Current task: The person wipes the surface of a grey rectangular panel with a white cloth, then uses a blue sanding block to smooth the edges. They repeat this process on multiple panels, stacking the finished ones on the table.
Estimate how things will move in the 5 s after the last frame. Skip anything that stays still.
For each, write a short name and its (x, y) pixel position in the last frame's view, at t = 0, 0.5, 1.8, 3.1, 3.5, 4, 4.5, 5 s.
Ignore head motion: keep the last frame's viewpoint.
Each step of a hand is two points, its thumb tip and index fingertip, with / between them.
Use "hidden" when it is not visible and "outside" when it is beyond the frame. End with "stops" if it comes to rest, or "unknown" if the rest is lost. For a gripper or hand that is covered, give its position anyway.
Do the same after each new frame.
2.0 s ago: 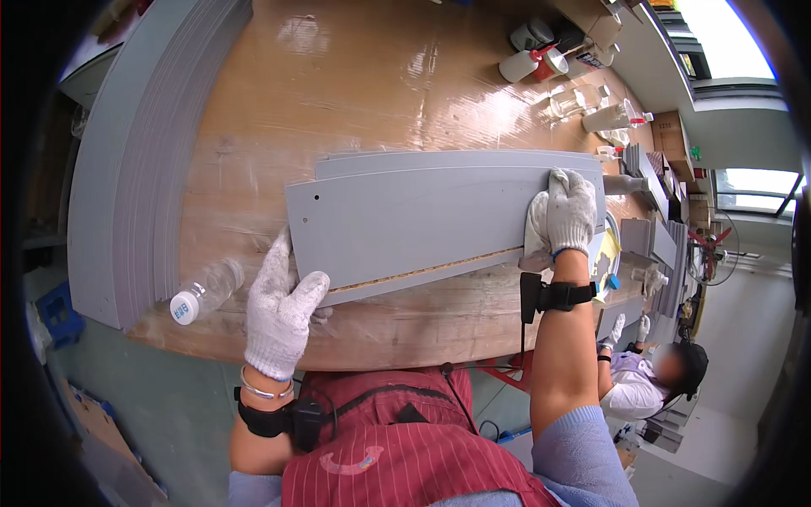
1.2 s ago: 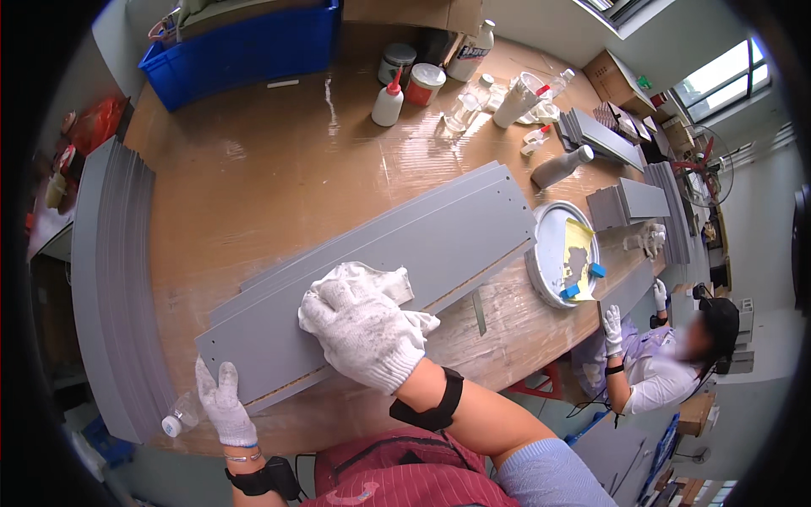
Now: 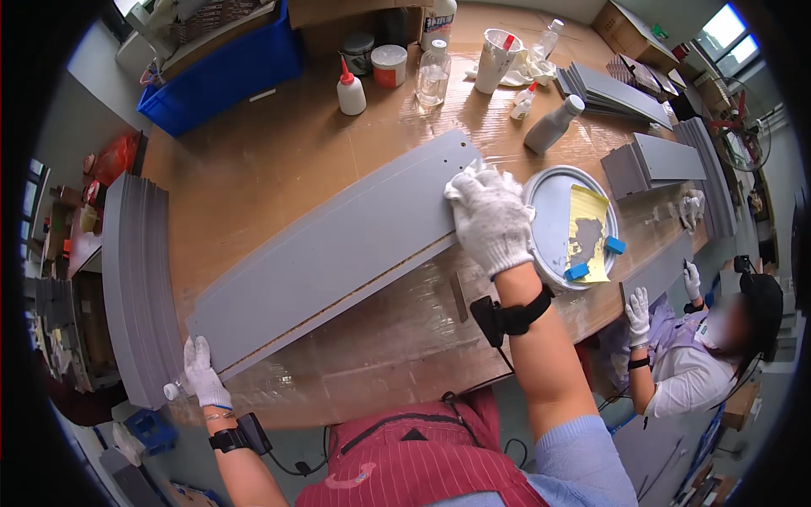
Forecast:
grey grooved panel: (342, 256) (358, 240) (370, 233) (274, 298) (286, 296) (267, 305) (308, 292) (309, 297)
white wiping cloth: (471, 184) (493, 197) (463, 167) (291, 277) (343, 265) (296, 270) (435, 197) (426, 206)
left hand: (200, 341)/(191, 332) (319, 286)/(284, 251) (313, 280)/(284, 249) (220, 351)/(220, 343) (219, 347)/(229, 344) stops
right hand: (456, 204)/(458, 193) (488, 202)/(487, 194) (464, 165)/(468, 162) (296, 265)/(300, 253) (325, 239)/(326, 232) (294, 262)/(297, 254) (420, 175)/(428, 169) (409, 179)/(419, 170)

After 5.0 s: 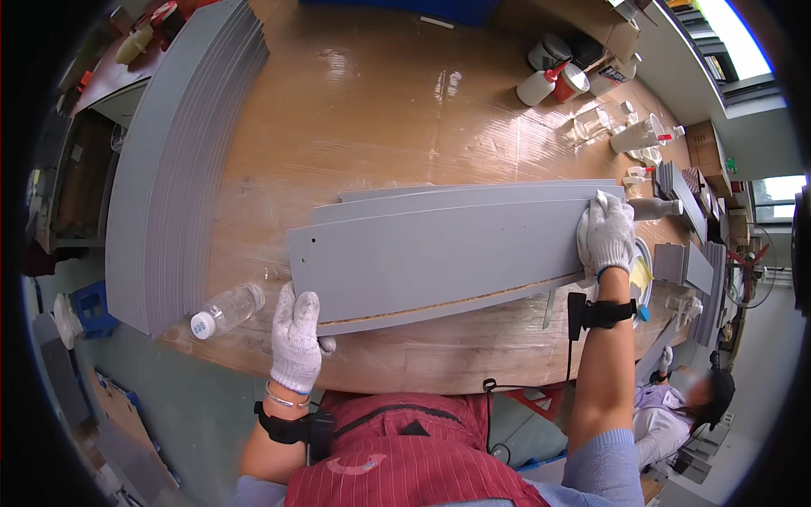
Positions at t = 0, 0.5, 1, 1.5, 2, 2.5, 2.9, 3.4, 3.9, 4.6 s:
grey grooved panel: (450, 260) (454, 257) (441, 262) (435, 270) (414, 264) (424, 263) (424, 256) (443, 255) (421, 250) (443, 264)
white wiping cloth: (587, 231) (528, 260) (369, 310) (290, 289) (457, 274) (342, 248) (339, 235) (333, 229) (358, 269) (356, 256)
left hand: (310, 289)/(314, 281) (320, 290)/(330, 277) (252, 292)/(321, 282) (235, 295)/(312, 281) (329, 306)/(334, 274) (338, 309)/(348, 277) (345, 311)/(356, 276) (351, 313)/(360, 281) (349, 314)/(358, 276) (338, 291)/(371, 266)
right hand: (589, 204)/(592, 199) (518, 216)/(521, 205) (338, 278)/(331, 254) (281, 332)/(272, 316) (431, 251)/(440, 230) (326, 282)/(310, 267) (320, 272)/(305, 257) (311, 260)/(302, 248) (328, 267)/(315, 249) (320, 234)/(317, 209)

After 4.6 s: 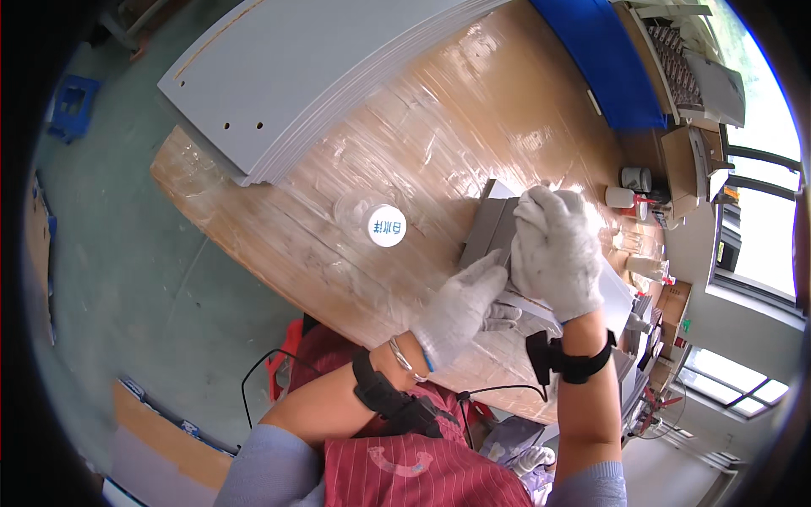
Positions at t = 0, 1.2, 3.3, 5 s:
grey grooved panel: (606, 294) (546, 277) hidden (561, 261)
white wiping cloth: (520, 247) (562, 358) (555, 365) (555, 365)
blue sanding block: (572, 385) (572, 385) (568, 388) (691, 277)
left hand: (498, 268)/(510, 259) (444, 197)/(426, 150) unknown
right hand: (528, 216)/(536, 196) (577, 347)/(573, 345) (562, 388)/(572, 389) (679, 292)/(698, 246)

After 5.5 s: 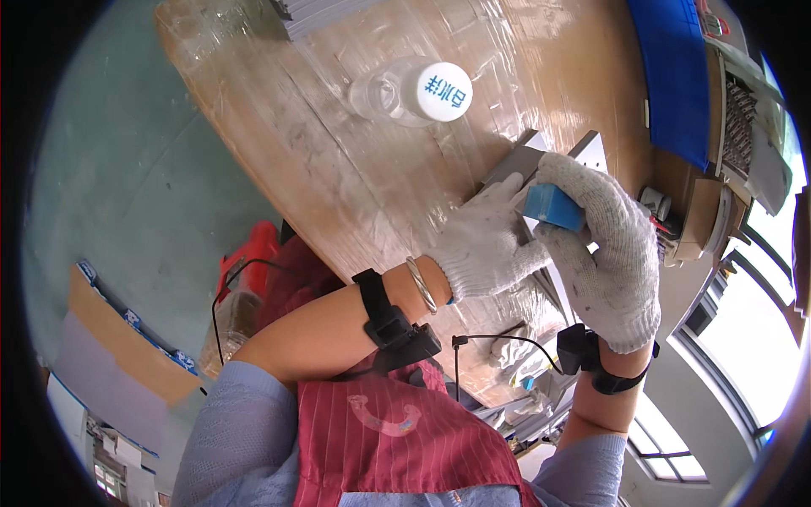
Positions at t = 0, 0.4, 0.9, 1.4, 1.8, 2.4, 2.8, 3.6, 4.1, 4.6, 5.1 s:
grey grooved panel: (585, 158) (586, 156) (555, 250) (561, 228) (578, 220) (577, 221) (576, 218) (563, 218) (585, 221) (584, 249) (557, 260)
blue sanding block: (554, 207) (553, 210) (559, 197) (587, 157) (614, 121) (605, 110) (615, 132) (616, 172) (642, 174) (629, 259) (624, 238)
left hand: (555, 249)/(536, 189) (555, 247)/(536, 190) (554, 244)/(540, 192) (546, 258)/(528, 196) (542, 263)/(529, 196) (545, 264)/(537, 192) (545, 265)/(535, 192) (540, 261)/(520, 193) (553, 232)/(528, 159) (543, 186)/(521, 103) (539, 174)/(552, 120)
right hand: (553, 228)/(549, 168) (549, 223)/(544, 172) (552, 216)/(545, 170) (584, 174)/(582, 120) (612, 139)/(617, 95) (604, 120)/(588, 81) (611, 148)/(618, 102) (612, 180)/(623, 156) (638, 176)/(650, 162) (626, 255)/(638, 245) (620, 244)/(630, 236)

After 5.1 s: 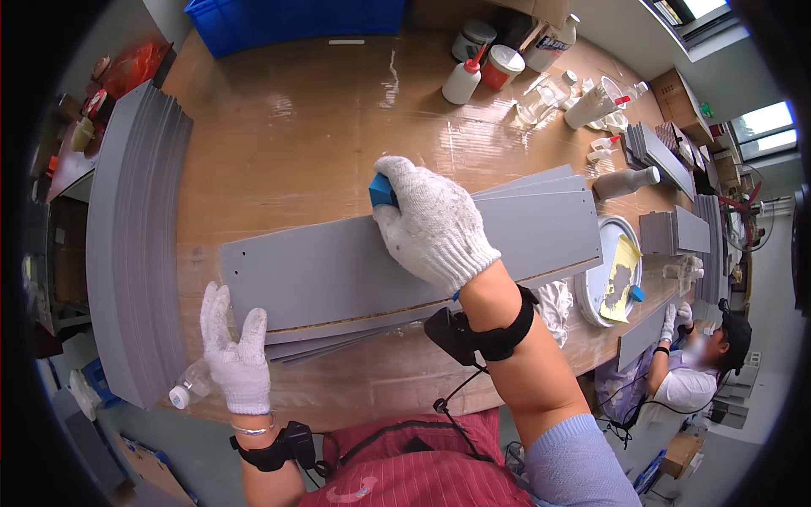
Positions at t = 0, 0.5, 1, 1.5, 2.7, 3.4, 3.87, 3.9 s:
grey grooved panel: (412, 269) (478, 251) (499, 251) hidden (469, 273) (469, 260) (458, 241) (458, 238)
blue sanding block: (383, 191) (457, 178) (599, 181) (624, 210) (616, 206) (622, 259) (607, 285) (606, 286)
left hand: (257, 315)/(224, 289) (317, 292)/(278, 259) (376, 257)/(353, 216) unknown
right hand: (388, 201)/(391, 173) (472, 190)/(473, 166) (600, 186)/(600, 170) (631, 207)/(622, 196) (618, 208)/(618, 192) (619, 264)/(625, 246) (610, 286)/(612, 277) (611, 287)/(612, 279)

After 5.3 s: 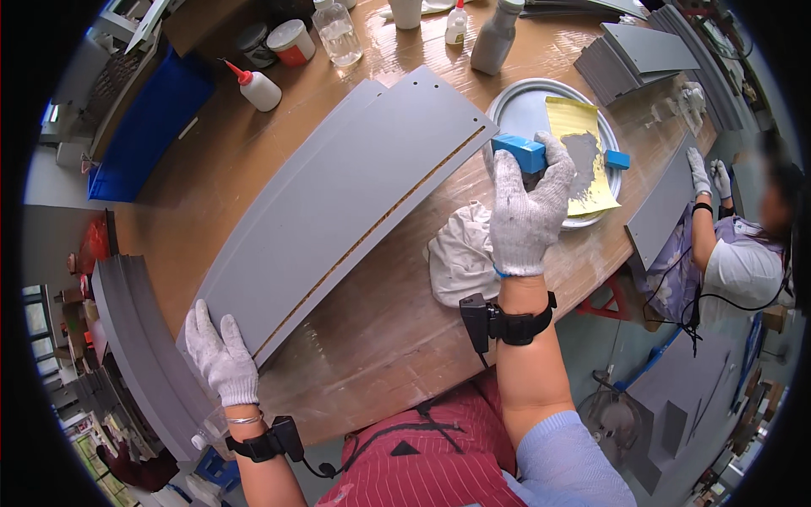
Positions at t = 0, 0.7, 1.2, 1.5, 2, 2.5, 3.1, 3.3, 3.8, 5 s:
grey grooved panel: (348, 203) (320, 240) (291, 280) (291, 287) (288, 285) (292, 284) stops
blue sanding block: (518, 153) (420, 223) (368, 297) (275, 408) (269, 414) (257, 424) (487, 301) (444, 305) (330, 408) (283, 417)
left hand: (224, 320)/(198, 304) (238, 342)/(210, 320) (215, 378)/(201, 360) (220, 375)/(202, 354) (219, 376)/(205, 356) (220, 374)/(205, 353) (208, 386)/(195, 369) (226, 417)/(215, 405) (286, 409)/(283, 399) (278, 429)/(272, 422)
right hand: (499, 161)/(533, 140) (402, 235)/(431, 208) (358, 303)/(372, 280) (284, 407)/(266, 400) (277, 413)/(255, 410) (273, 427)/(243, 420) (467, 312)/(500, 278) (433, 319)/(452, 278) (338, 409)/(317, 408) (276, 410)/(289, 421)

